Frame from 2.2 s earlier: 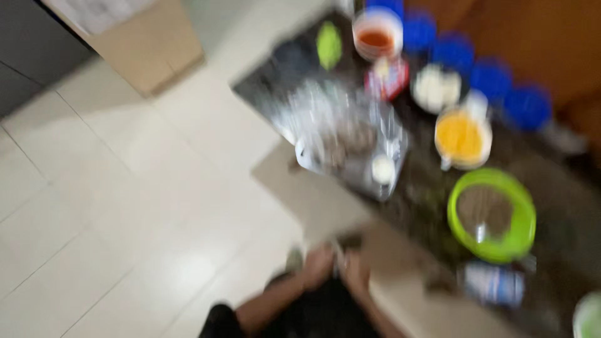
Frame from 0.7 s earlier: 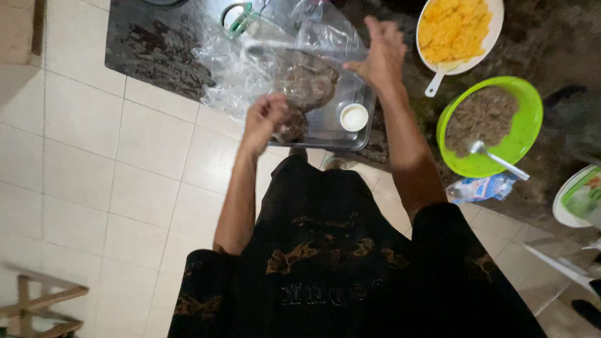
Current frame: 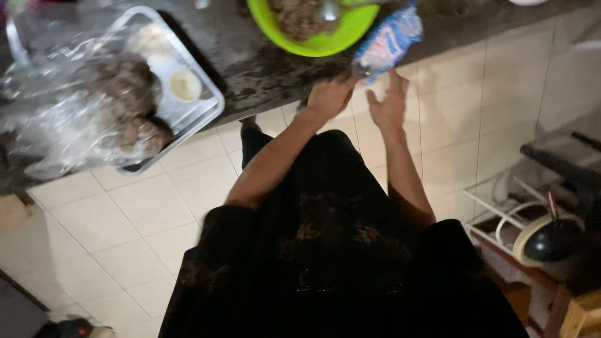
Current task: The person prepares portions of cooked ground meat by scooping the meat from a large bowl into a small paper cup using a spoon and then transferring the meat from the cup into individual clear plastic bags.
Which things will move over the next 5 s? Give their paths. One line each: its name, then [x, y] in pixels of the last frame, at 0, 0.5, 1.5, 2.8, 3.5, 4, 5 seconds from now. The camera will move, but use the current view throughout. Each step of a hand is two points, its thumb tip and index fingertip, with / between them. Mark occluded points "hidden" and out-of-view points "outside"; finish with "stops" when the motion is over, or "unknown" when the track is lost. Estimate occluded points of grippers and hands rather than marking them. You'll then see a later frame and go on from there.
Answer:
blue packet of plastic bags: [387, 45] [384, 42] [333, 13] stops
clear plastic bag: hidden hidden [237, 148] [237, 170] [251, 175] [262, 141] [239, 159]
left hand: [350, 91]/[353, 82] [354, 78]/[353, 74] [230, 163]/[234, 140] [233, 163]/[235, 171] [225, 195]/[208, 164] [227, 166]/[218, 164] [246, 172]/[241, 171]
right hand: [369, 91]/[389, 69] [353, 80]/[365, 53] [245, 126]/[242, 130] [242, 167]/[243, 163] [260, 166]/[260, 158] [295, 127]/[299, 118] [256, 164]/[257, 157]

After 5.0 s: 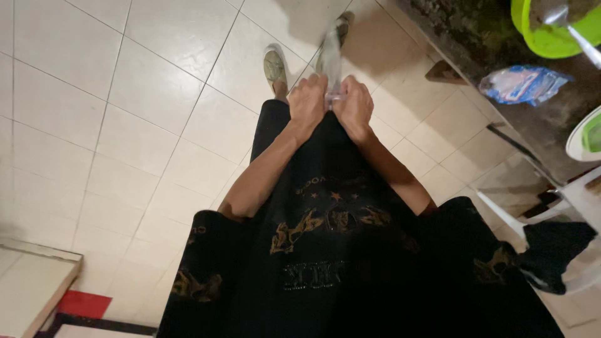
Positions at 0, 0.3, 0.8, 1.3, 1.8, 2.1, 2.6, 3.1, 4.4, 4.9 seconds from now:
blue packet of plastic bags: [524, 84] [524, 84] [524, 84] [524, 84] [524, 84] [524, 84] [524, 84] [524, 84] [523, 98] [511, 69]
clear plastic bag: [332, 75] [319, 69] [321, 89] [322, 81] [323, 61] [328, 66] outside hidden hidden hidden
clear plastic bag: hidden hidden hidden hidden hidden hidden hidden hidden [489, 103] [480, 81]
left hand: [323, 93]/[323, 87] [320, 80]/[310, 84] [315, 88]/[307, 92] [311, 80]/[311, 79] [310, 66]/[300, 69] [312, 61]/[308, 60] outside [224, 3]/outside [478, 107]/[477, 104] [454, 48]/[464, 49]
right hand: [336, 95]/[346, 93] [333, 93]/[335, 96] [328, 90]/[331, 93] [333, 90]/[333, 88] [332, 72]/[336, 84] [341, 66]/[350, 70] outside unknown

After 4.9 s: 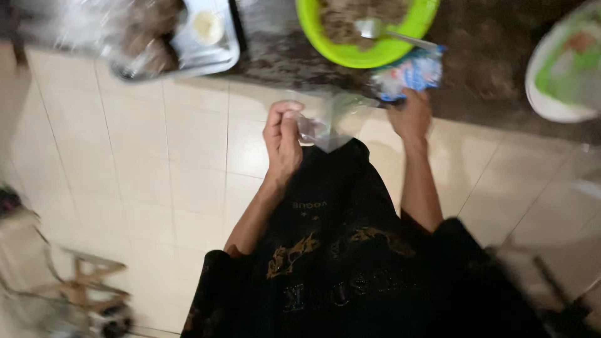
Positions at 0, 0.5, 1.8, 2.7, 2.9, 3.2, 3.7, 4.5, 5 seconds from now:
blue packet of plastic bags: [408, 73] [341, 70] stops
clear plastic bag: [329, 120] [253, 149] [274, 154] [247, 132] [242, 125] [257, 123] [257, 129] [254, 138] [221, 108]
left hand: [287, 113]/[297, 108] [238, 164]/[244, 155] [258, 170]/[256, 162] [254, 153]/[244, 147] [249, 145]/[228, 136] [249, 147]/[243, 140] [253, 146]/[250, 145] [240, 142]/[241, 155] [205, 138]/[196, 106]
right hand: [388, 99]/[401, 83] [273, 130]/[273, 130] [281, 147]/[277, 136] [276, 135]/[278, 134] [261, 140]/[260, 136] [270, 134]/[270, 134] [267, 133]/[269, 132] [264, 126]/[273, 126] [243, 79]/[238, 74]

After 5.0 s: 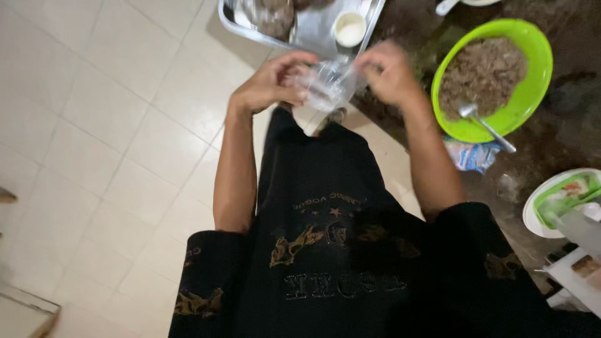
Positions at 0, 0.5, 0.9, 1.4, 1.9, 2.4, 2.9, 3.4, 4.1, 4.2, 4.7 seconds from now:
blue packet of plastic bags: [471, 155] [471, 155] [471, 155] [490, 154] [484, 143] [474, 144] [479, 132] stops
clear plastic bag: [329, 84] outside hidden hidden hidden hidden hidden hidden hidden hidden hidden
clear plastic bag: hidden hidden hidden hidden hidden [500, 152] [463, 138] [419, 137] [408, 90] [405, 91] [392, 99]
left hand: [301, 102]/[314, 69] [313, 94]/[314, 80] [378, 93]/[361, 98] [448, 145]/[469, 143] [447, 149]/[454, 146] [487, 160]/[485, 157] [474, 112]/[466, 120] [389, 140]/[390, 131] [353, 57]/[354, 62] [354, 54]/[351, 60] [401, 128]/[399, 121]
right hand: [360, 71]/[358, 65] outside [391, 125]/[395, 124] [445, 174]/[469, 170] [449, 159]/[471, 151] [453, 150]/[459, 145] [462, 151]/[475, 142] [452, 146]/[453, 141] [460, 112]/[459, 114] [460, 113]/[457, 115] [403, 124]/[404, 125]

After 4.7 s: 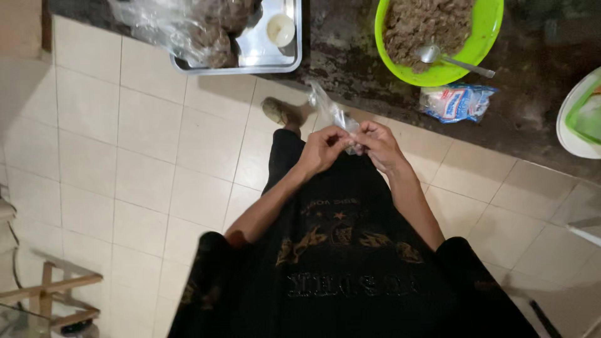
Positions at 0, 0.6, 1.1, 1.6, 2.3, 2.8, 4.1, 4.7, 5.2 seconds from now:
clear plastic bag: [336, 117] [320, 127] [320, 128] [339, 137] [347, 151] [350, 152] [317, 136] [299, 157] [299, 154]
left hand: [351, 142]/[349, 135] [346, 149]/[340, 149] [353, 163]/[352, 158] [338, 146]/[333, 147] [339, 153]/[343, 142] [326, 153]/[324, 144] [307, 159]/[296, 145] [294, 158]/[292, 165] [291, 160]/[286, 166]
right hand: [359, 134]/[361, 134] [348, 137]/[348, 134] [351, 136]/[357, 125] [348, 141]/[352, 136] [370, 152]/[370, 145] [386, 149]/[393, 143] [316, 156]/[319, 156] [298, 151]/[305, 135] [309, 148]/[319, 148]

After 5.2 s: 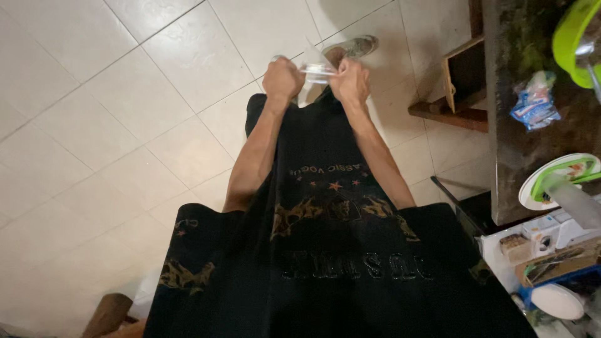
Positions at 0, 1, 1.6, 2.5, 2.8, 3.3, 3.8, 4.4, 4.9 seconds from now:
blue packet of plastic bags: [535, 101] [535, 101] [535, 101] [535, 101] [550, 169] [522, 150] outside stops
clear plastic bag: [316, 71] [364, 13] outside hidden hidden hidden hidden hidden hidden
clear plastic bag: hidden hidden hidden hidden hidden [516, 168] [508, 119] [456, 61] [493, 28]
left hand: [305, 72]/[294, 76] [344, 11]/[362, 0] outside [466, 135]/[487, 132] [464, 137]/[486, 133] [492, 174]/[491, 171] [503, 102]/[497, 103] [426, 56]/[423, 65] [370, 37]/[372, 36]
right hand: [332, 72]/[342, 78] [387, 39]/[397, 16] [382, 69]/[388, 57] [452, 147]/[481, 149] [453, 144]/[478, 144] [470, 132]/[486, 134] [503, 142]/[514, 128] [503, 68]/[495, 73] [566, 63]/[559, 65]

